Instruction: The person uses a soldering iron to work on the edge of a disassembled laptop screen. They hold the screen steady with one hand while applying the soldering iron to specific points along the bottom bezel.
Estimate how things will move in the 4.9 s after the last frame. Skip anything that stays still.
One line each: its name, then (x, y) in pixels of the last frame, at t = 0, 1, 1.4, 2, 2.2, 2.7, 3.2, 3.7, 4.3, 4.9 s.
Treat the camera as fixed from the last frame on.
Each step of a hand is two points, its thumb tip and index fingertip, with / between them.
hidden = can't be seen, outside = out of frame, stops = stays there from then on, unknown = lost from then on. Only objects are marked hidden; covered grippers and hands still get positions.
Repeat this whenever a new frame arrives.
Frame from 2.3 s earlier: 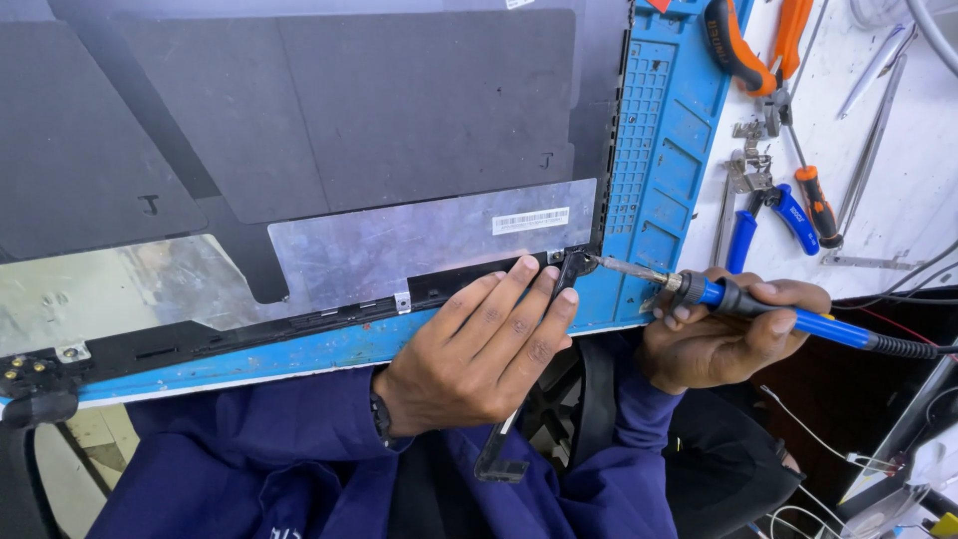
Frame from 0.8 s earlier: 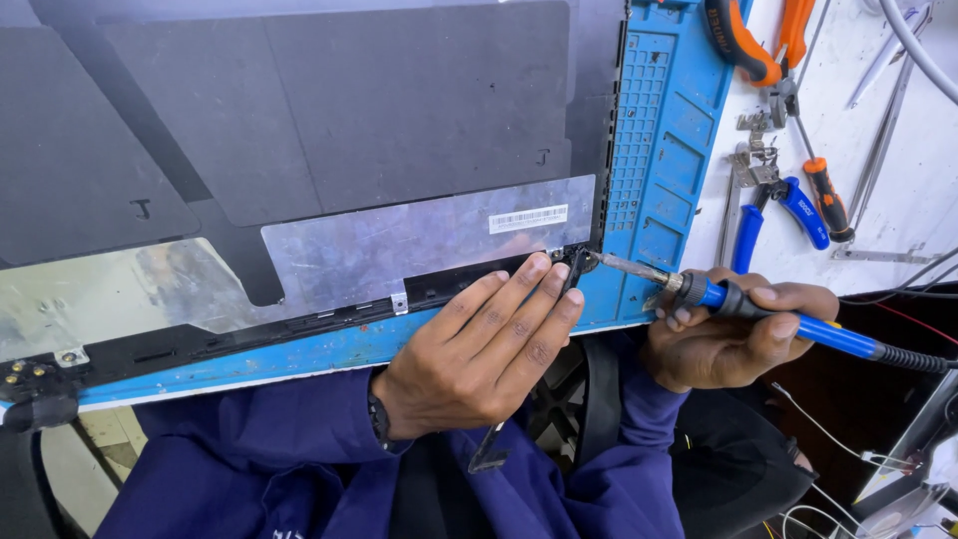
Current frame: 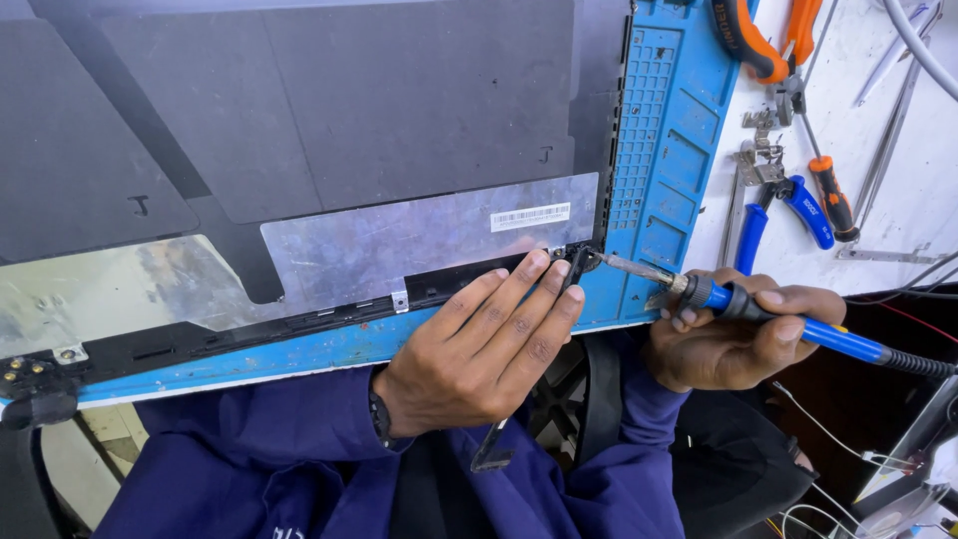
right hand: (794, 322)/(772, 309) (796, 319)/(770, 304) (798, 322)/(770, 308) (801, 319)/(776, 310) (802, 317)/(774, 307) (802, 320)/(780, 305) (817, 324)/(787, 304) (816, 318)/(789, 300) (808, 318)/(787, 299) (796, 312)/(780, 296)

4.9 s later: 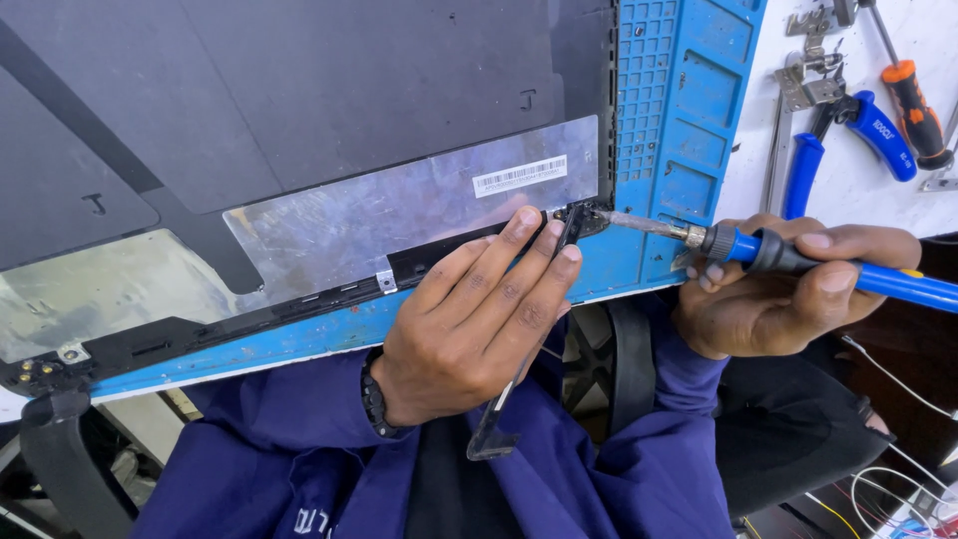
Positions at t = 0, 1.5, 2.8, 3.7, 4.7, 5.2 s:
blue soldering iron: (769, 252) (796, 173) (770, 253) (765, 247) stops
thin black plastic strip: (527, 337) (512, 342) (511, 348) (516, 341) (424, 326) (427, 304)
left hand: (573, 294)/(577, 251) (534, 320)/(554, 276) (547, 302)/(568, 263) (550, 300)/(577, 257) (454, 279)/(464, 249) (454, 276)/(466, 231)
right hand: (841, 272)/(824, 251) (860, 235)/(813, 213) (847, 283)/(824, 249) (838, 274)/(811, 245) (822, 272)/(804, 246) (820, 271)/(800, 246)

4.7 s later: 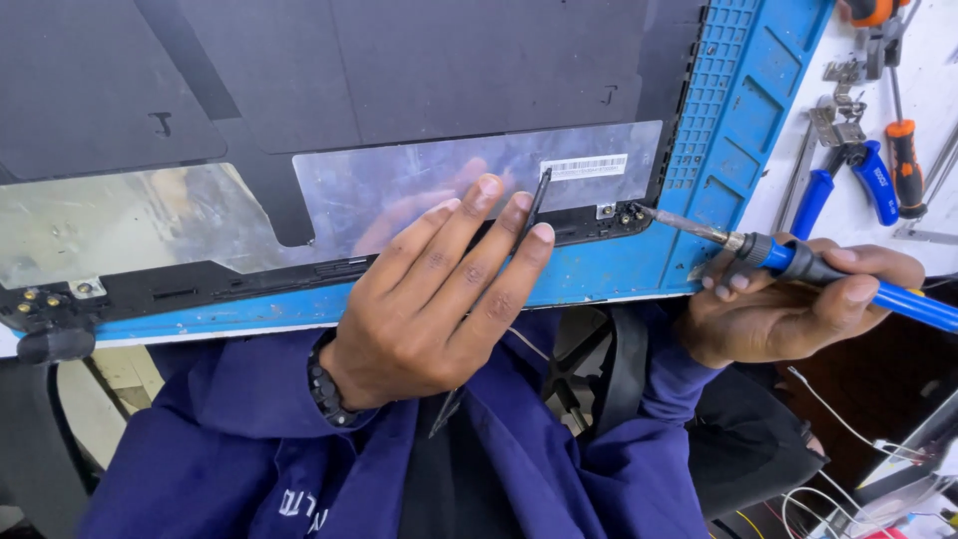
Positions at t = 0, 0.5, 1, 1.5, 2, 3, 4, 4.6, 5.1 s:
blue soldering iron: (801, 262) (795, 261) (797, 273) (775, 275) (793, 280) (791, 263) (785, 258) (785, 257) (783, 356)
thin black plastic strip: (494, 302) (491, 282) (484, 279) (482, 281) (481, 282) (487, 284) stops
left hand: (531, 259)/(546, 230) (524, 257)/(541, 215) (515, 255)/(532, 218) (510, 253)/(528, 216) (509, 258)/(527, 217) (517, 255)/(531, 217) (517, 257)/(534, 217) (519, 252)/(534, 214) (527, 261)/(536, 217)
right hand: (859, 289)/(833, 267) (846, 291)/(825, 268) (852, 303)/(840, 281) (825, 310)/(805, 284) (850, 318)/(858, 285) (842, 291)/(815, 269) (838, 284)/(816, 264) (836, 285)/(813, 262) (808, 389)/(842, 390)

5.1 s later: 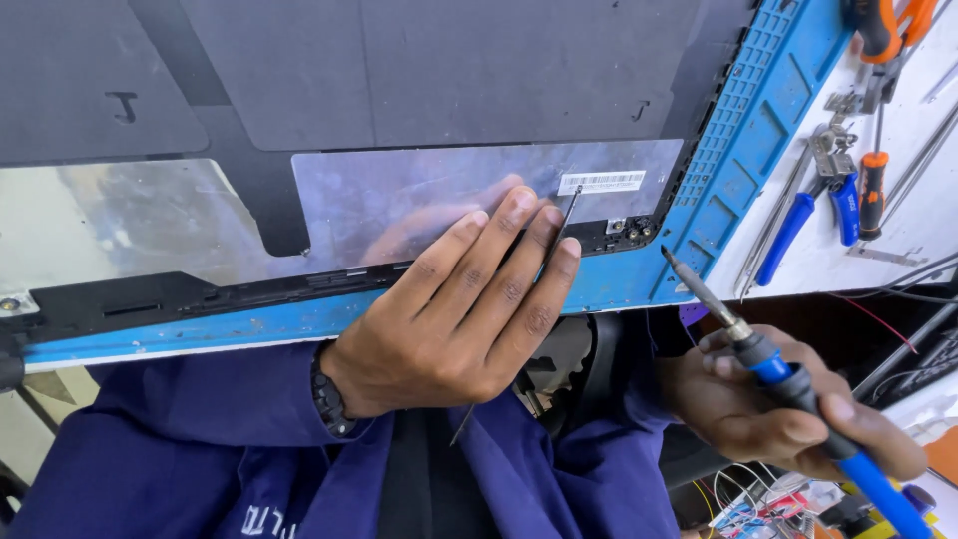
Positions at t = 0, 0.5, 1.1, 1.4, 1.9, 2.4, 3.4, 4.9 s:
blue soldering iron: (790, 388) (727, 374) (764, 376) (876, 276) (813, 252) (833, 254) (806, 281) (818, 282)
thin black plastic strip: (521, 313) (507, 316) (506, 315) (508, 319) (507, 316) (507, 318) (534, 341) (523, 326)
left hand: (561, 289)/(573, 243) (552, 287)/(564, 243) (549, 288)/(561, 244) (548, 288)/(564, 243) (547, 290)/(561, 244) (544, 290)/(561, 246) (566, 301)/(593, 260) (559, 286)/(582, 246)
right hand: (818, 423)/(841, 421) (739, 421)/(771, 408) (782, 415)/(814, 411) (920, 303)/(888, 270) (866, 261)/(837, 240) (885, 266)/(853, 248) (868, 290)/(842, 279) (884, 305)/(862, 278)

